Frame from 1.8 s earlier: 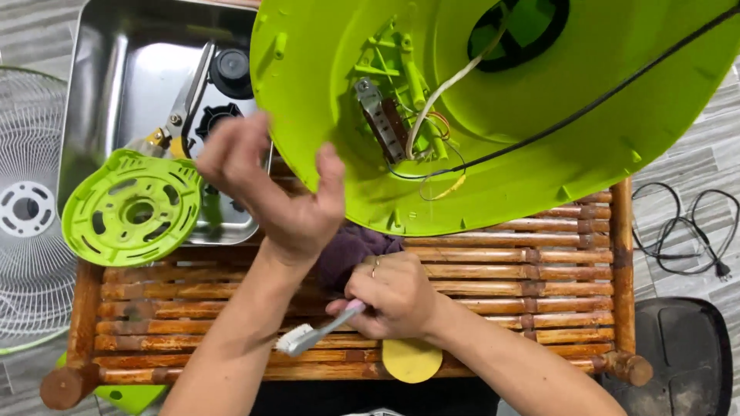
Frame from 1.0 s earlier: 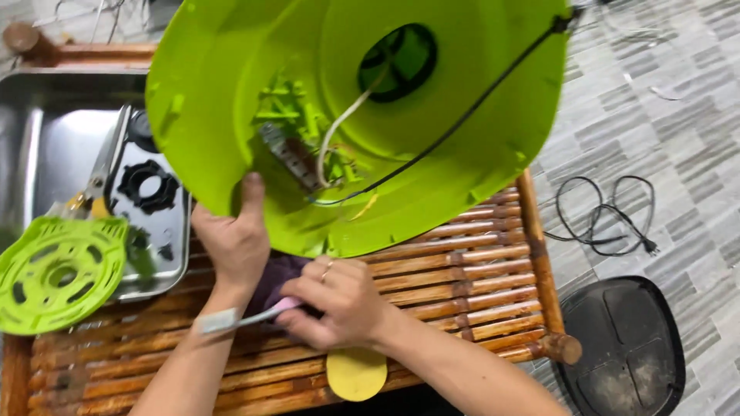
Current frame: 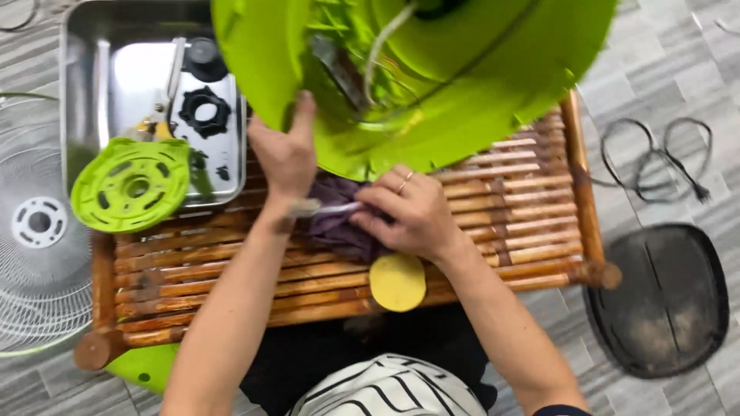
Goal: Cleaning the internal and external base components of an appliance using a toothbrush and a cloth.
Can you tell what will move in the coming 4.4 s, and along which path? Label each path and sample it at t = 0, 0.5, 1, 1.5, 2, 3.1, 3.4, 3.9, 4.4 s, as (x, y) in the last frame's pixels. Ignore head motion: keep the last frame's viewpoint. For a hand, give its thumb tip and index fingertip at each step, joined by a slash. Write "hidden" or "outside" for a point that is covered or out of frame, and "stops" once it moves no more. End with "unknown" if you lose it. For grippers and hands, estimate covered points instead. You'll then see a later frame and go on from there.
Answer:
green plastic fan base housing: (410, 40) (371, 58) stops
gray and pink toothbrush: (349, 208) (405, 219) (308, 210) stops
purple cloth: (341, 220) (341, 220) (341, 220) (341, 220) (341, 220) (341, 220) (341, 220) (278, 244) (229, 309)
black plastic base plate: (657, 300) (657, 300) (657, 300) (618, 298) outside (169, 380) (194, 376) (220, 341) (233, 332)
round yellow container: (398, 282) (398, 282) (398, 282) (398, 282) (398, 282) (429, 276) (428, 259) stops
left hand: (303, 95)/(305, 87) (287, 272)/(271, 243) outside/(180, 408) (277, 329)/(280, 312) (403, 364)/(408, 341) outside outside outside outside
right hand: (353, 210)/(361, 201) (437, 199)/(441, 190) (588, 231)/(592, 219) (548, 335)/(558, 331) (715, 394)/(722, 396) (432, 294)/(421, 283) (390, 280)/(389, 248) (276, 257)/(250, 228) (190, 344)/(183, 329)

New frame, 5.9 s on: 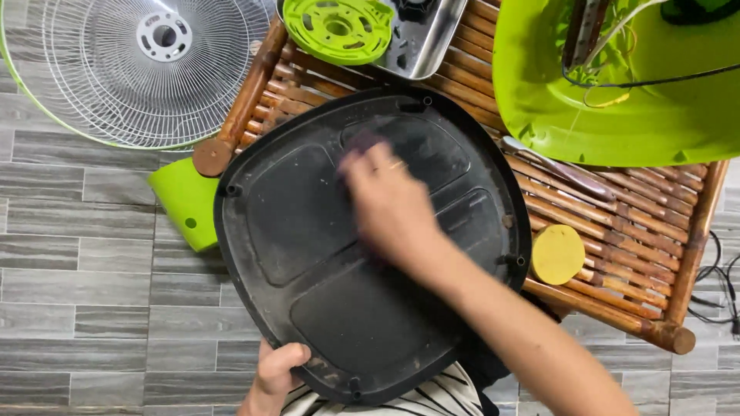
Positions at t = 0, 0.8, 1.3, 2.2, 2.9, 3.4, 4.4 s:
purple cloth: (368, 168) (426, 213) (427, 185) (382, 157) (326, 179) (292, 206) (432, 240)
black plastic base plate: (372, 245) (366, 239) (409, 262) (400, 266) (397, 245) (389, 232) (376, 222)
left hand: (299, 354)/(310, 317) (266, 317)/(284, 292) (302, 314)/(274, 251) (275, 274)/(258, 227) (243, 248)/(271, 211) (233, 237)/(259, 208) (201, 251)/(247, 222)
right hand: (360, 190)/(351, 162) (437, 216)/(453, 146) (425, 156)/(429, 138) (385, 179)/(382, 164) (311, 214)/(307, 207) (269, 255)/(262, 245) (442, 205)/(426, 187)

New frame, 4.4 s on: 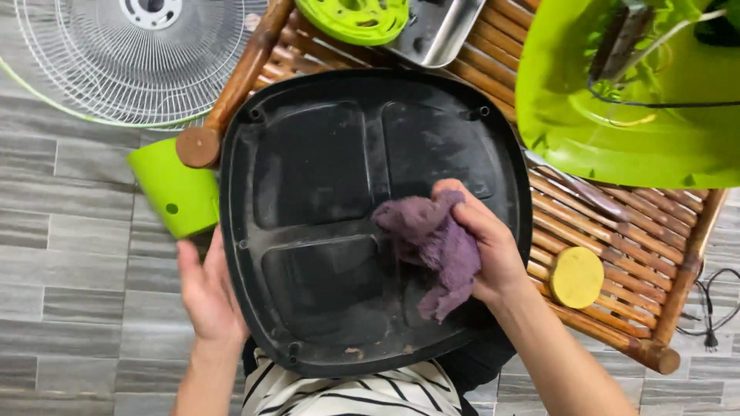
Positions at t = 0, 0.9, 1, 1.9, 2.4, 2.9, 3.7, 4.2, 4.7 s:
purple cloth: (434, 245) (234, 194) (234, 212) (308, 232) (354, 257) (326, 244) (366, 220) (243, 244) (248, 244)
black plastic base plate: (377, 223) (378, 214) (381, 218) (395, 239) (397, 237) (399, 239) (414, 247) (404, 237) (398, 226)
left hand: (182, 246)/(235, 215) (219, 284)/(243, 238) (216, 279)/(237, 237) (223, 257)/(227, 219) (230, 250)/(224, 215) (222, 236)/(236, 203) (205, 274)/(260, 232) (207, 240)/(245, 206) (209, 208)/(255, 206)
right hand: (456, 211)/(438, 190) (225, 195)/(218, 190) (229, 244)/(220, 230) (276, 251)/(258, 239) (355, 254)/(348, 243) (235, 240)/(236, 236) (358, 212)/(349, 174) (249, 271)/(248, 275) (265, 292)/(240, 277)

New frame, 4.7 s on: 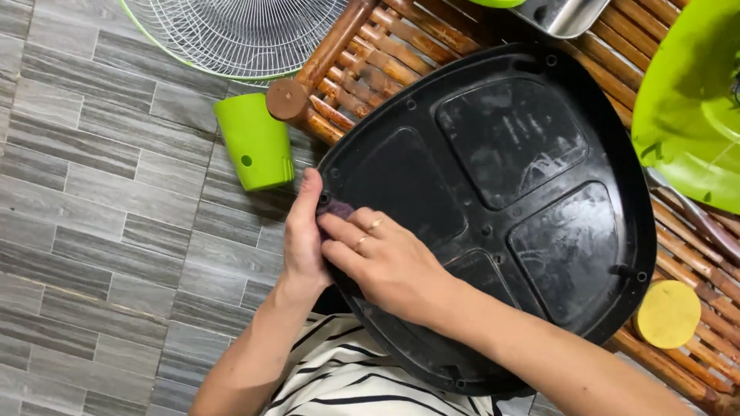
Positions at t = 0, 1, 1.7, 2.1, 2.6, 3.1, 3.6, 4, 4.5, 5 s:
purple cloth: (340, 216) (519, 262) (461, 269) (406, 311) (460, 299) (423, 319) (488, 350) (561, 290) (578, 234) (559, 208)
black plastic base plate: (486, 225) (454, 211) (447, 205) (439, 205) (440, 204) (428, 198) (433, 201) (430, 204) (437, 206) (438, 206)
left hand: (307, 177)/(347, 183) (276, 234)/(327, 204) (334, 256)/(362, 229) (312, 233)/(336, 219) (310, 256)/(336, 226) (326, 276)/(358, 252) (328, 270)/(350, 250) (334, 275)/(354, 255) (340, 273)/(360, 253) (340, 274)/(360, 254)
right hand: (348, 265)/(329, 246) (550, 229)/(534, 217) (470, 277)/(456, 271) (414, 366)/(394, 345) (481, 301)/(462, 297) (461, 360)/(428, 346) (493, 351)/(483, 355) (573, 264)/(563, 256) (617, 227)/(590, 204) (528, 238)/(547, 182)

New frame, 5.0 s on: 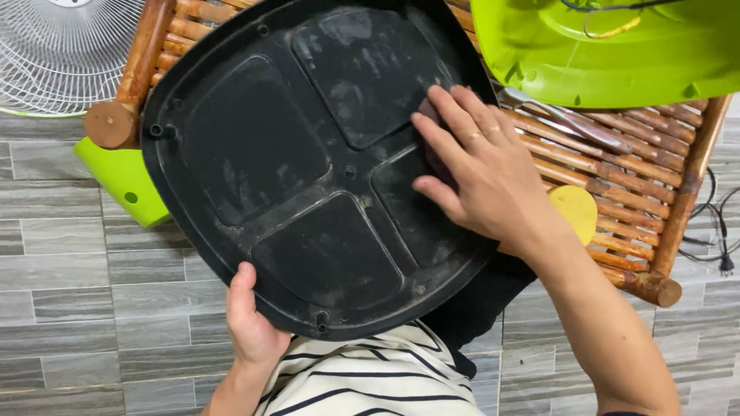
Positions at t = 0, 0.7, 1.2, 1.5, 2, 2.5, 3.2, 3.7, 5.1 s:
purple cloth: (437, 141) (359, 167) (368, 250) (362, 171) (324, 175) (285, 178) (268, 170) (234, 133) (292, 169)
black plastic base plate: (335, 169) (335, 162) (322, 160) (330, 156) (342, 161) (341, 161) (344, 164) (353, 163) (359, 183)
left hand: (245, 270)/(265, 243) (249, 277)/(267, 247) (230, 268)/(233, 243) (232, 269)/(235, 246) (242, 273)/(244, 255) (236, 276)/(240, 259) (235, 277)/(244, 254) (239, 267)/(247, 239) (231, 271)/(235, 242)
right hand: (417, 181)/(418, 115) (333, 206)/(320, 187) (374, 288)/(356, 276) (344, 234)/(333, 217) (316, 192)/(303, 187) (234, 230)/(219, 213) (217, 224)/(211, 213) (162, 172)/(165, 167) (261, 238)/(257, 233)

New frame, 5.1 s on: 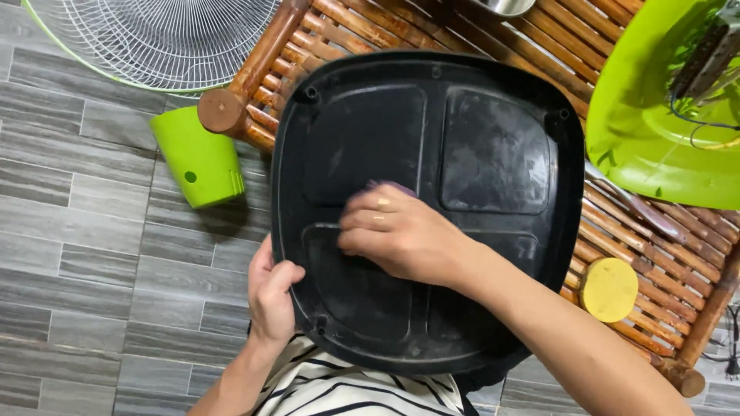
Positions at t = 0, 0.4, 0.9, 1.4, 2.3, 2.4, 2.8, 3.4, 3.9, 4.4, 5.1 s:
purple cloth: (391, 193) (481, 216) (582, 214) (515, 202) (370, 314) (381, 322) (371, 318) (355, 312) (443, 300) (530, 288) hidden
black plastic base plate: (428, 214) (430, 213) (416, 218) (395, 186) (397, 184) (397, 185) (401, 183) (388, 176) (402, 179) (378, 174) (396, 169)
left hand: (297, 274)/(306, 248) (301, 273)/(307, 230) (293, 271)/(299, 228) (289, 263)/(302, 227) (278, 267)/(286, 247) (279, 266)/(288, 245) (281, 263)/(293, 233) (281, 274)/(292, 246) (290, 278)/(294, 273) (269, 264)/(281, 224) (309, 275)/(318, 242)
right hand: (351, 250)/(348, 245) (479, 244)/(476, 237) (581, 230)/(581, 227) (509, 209)/(517, 190) (378, 343)/(370, 330) (394, 351)/(383, 335) (437, 336)/(437, 323) (365, 331)/(360, 316) (338, 328)/(337, 320) (463, 297)/(467, 290) (488, 260)/(492, 255)

